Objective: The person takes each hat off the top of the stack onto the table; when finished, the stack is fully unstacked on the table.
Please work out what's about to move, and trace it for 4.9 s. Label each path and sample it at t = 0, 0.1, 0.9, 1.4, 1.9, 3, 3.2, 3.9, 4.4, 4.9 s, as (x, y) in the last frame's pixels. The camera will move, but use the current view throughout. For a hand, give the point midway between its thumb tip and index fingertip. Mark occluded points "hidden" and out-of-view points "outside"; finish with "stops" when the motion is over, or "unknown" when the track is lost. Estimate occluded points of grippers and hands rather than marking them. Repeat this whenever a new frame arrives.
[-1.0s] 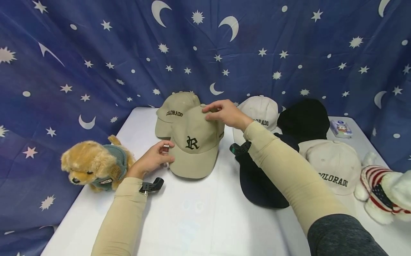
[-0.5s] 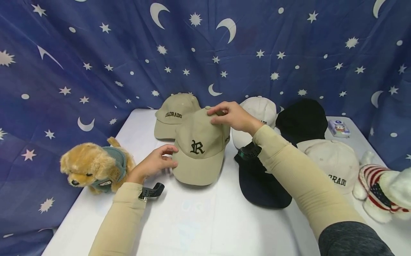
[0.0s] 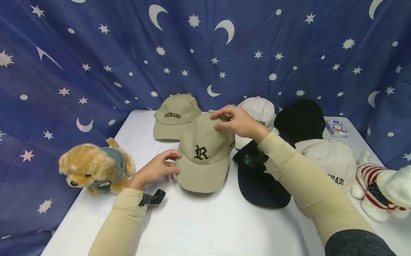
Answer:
khaki cap with black letter R: (204, 152) (205, 153) (209, 165) (210, 169) stops
left hand: (180, 164) (181, 165) (183, 178) (185, 181) (185, 181) (186, 180) (185, 181) (178, 157) (167, 133) (162, 128)
right hand: (213, 123) (214, 124) (218, 136) (219, 139) (220, 141) stops

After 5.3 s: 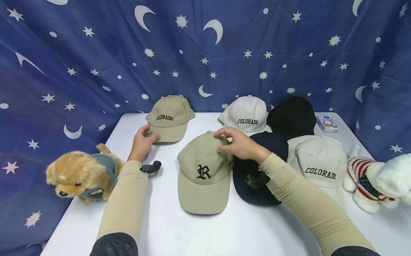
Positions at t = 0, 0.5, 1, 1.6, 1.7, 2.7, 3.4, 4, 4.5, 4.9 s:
khaki Colorado cap: (168, 119) (168, 119) (176, 119) (191, 120) (191, 120) (192, 120) (193, 120) (196, 120) stops
left hand: (153, 129) (154, 130) (163, 131) (177, 132) (177, 132) (177, 132) (179, 132) (181, 132) stops

